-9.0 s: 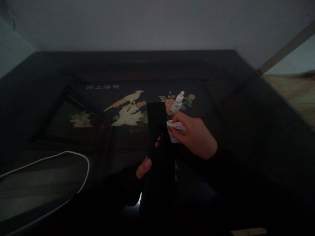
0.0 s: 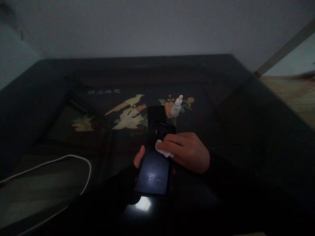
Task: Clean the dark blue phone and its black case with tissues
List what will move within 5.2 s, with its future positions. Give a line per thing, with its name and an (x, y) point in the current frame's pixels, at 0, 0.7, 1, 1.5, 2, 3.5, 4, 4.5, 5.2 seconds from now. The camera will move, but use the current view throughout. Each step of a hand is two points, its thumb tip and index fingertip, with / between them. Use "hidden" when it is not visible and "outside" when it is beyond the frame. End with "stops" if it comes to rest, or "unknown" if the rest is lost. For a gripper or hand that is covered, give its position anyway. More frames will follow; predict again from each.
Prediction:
dark blue phone: (157, 160) (159, 163) (160, 164) (162, 167) (161, 166) (159, 164) (159, 164) (160, 164) (157, 163)
folded white tissue: (163, 149) (171, 132) (170, 130) (168, 130) (165, 139) (170, 131) (163, 143) (167, 132) (171, 130)
left hand: (143, 144)/(171, 154) (144, 147)/(173, 155) (147, 149)/(174, 155) (151, 152)/(174, 154) (150, 150)/(174, 154) (145, 149)/(174, 155) unknown
right hand: (164, 149)/(158, 148) (171, 133)/(165, 131) (171, 130)/(165, 128) (171, 130)/(165, 129) (168, 137)/(161, 134) (172, 132)/(166, 128) (165, 140)/(160, 139) (168, 133)/(162, 131) (172, 131)/(166, 128)

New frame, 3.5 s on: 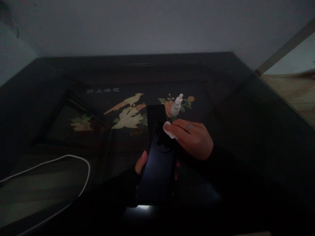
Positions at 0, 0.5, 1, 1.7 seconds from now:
folded white tissue: (170, 130) (162, 143) (166, 132) (170, 130)
right hand: (171, 131)/(166, 127) (164, 140)/(159, 139) (167, 133)/(162, 131) (171, 130)/(165, 128)

